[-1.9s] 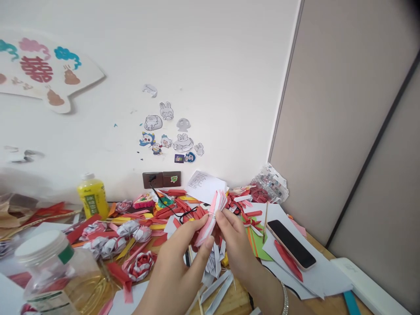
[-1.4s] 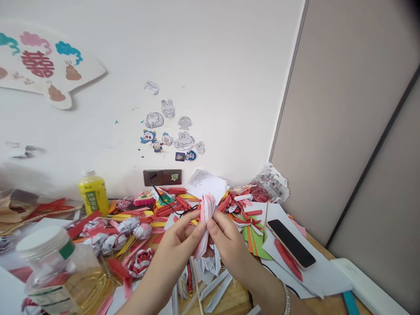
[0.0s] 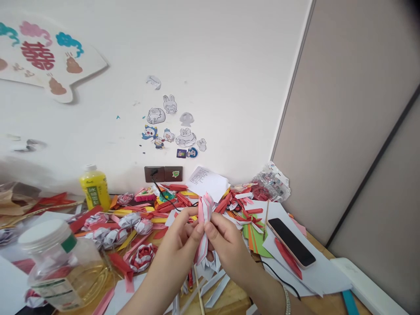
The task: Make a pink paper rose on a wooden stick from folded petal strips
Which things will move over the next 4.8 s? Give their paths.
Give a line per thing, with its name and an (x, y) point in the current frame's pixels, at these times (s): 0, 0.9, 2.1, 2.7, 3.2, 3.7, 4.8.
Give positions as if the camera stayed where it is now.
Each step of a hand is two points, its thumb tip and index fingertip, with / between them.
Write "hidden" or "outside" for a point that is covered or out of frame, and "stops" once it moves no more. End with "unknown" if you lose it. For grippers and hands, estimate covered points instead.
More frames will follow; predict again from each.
bundle of pink and white folded paper petal strips: (204, 225) (203, 226) (211, 224) (216, 229) (218, 228) (213, 227) (210, 228)
left hand: (213, 222)/(207, 211) (207, 220)/(205, 213) (218, 228)/(214, 230) (223, 227)/(221, 254) (225, 228)/(221, 254) (217, 230)/(215, 236) (212, 236)/(213, 228)
right hand: (204, 222)/(199, 234) (204, 226)/(189, 233) (213, 211)/(216, 210) (210, 217)/(214, 220) (211, 217)/(218, 222) (218, 221)/(217, 219) (221, 227)/(213, 228)

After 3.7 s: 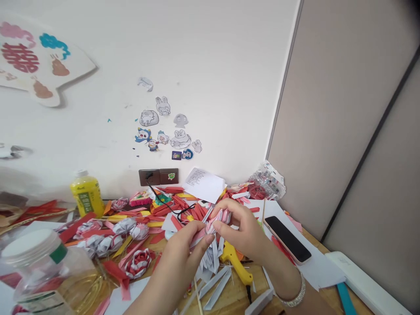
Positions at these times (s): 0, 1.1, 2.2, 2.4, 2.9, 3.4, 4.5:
bundle of pink and white folded paper petal strips: (209, 229) (206, 230) (201, 231) (202, 227) (204, 223) (202, 223) (201, 218)
left hand: (213, 232)/(211, 238) (207, 238)/(208, 230) (203, 234)/(207, 234) (200, 228)/(204, 225) (202, 234)/(202, 230) (208, 234)/(199, 241) (199, 223)/(195, 244)
right hand: (213, 223)/(212, 220) (216, 229)/(208, 230) (211, 237)/(201, 231) (211, 232)/(204, 226) (217, 221)/(211, 202) (209, 222)/(206, 196) (211, 232)/(204, 213)

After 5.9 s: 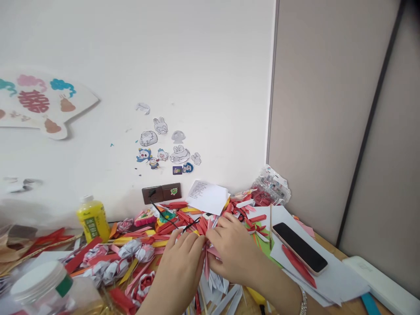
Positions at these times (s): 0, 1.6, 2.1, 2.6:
bundle of pink and white folded paper petal strips: (207, 241) (207, 263) (208, 296) (200, 279)
left hand: (197, 251)/(208, 245) (204, 269)/(203, 287) unknown
right hand: (210, 251)/(212, 249) (209, 267)/(216, 273) outside (202, 280)/(208, 285)

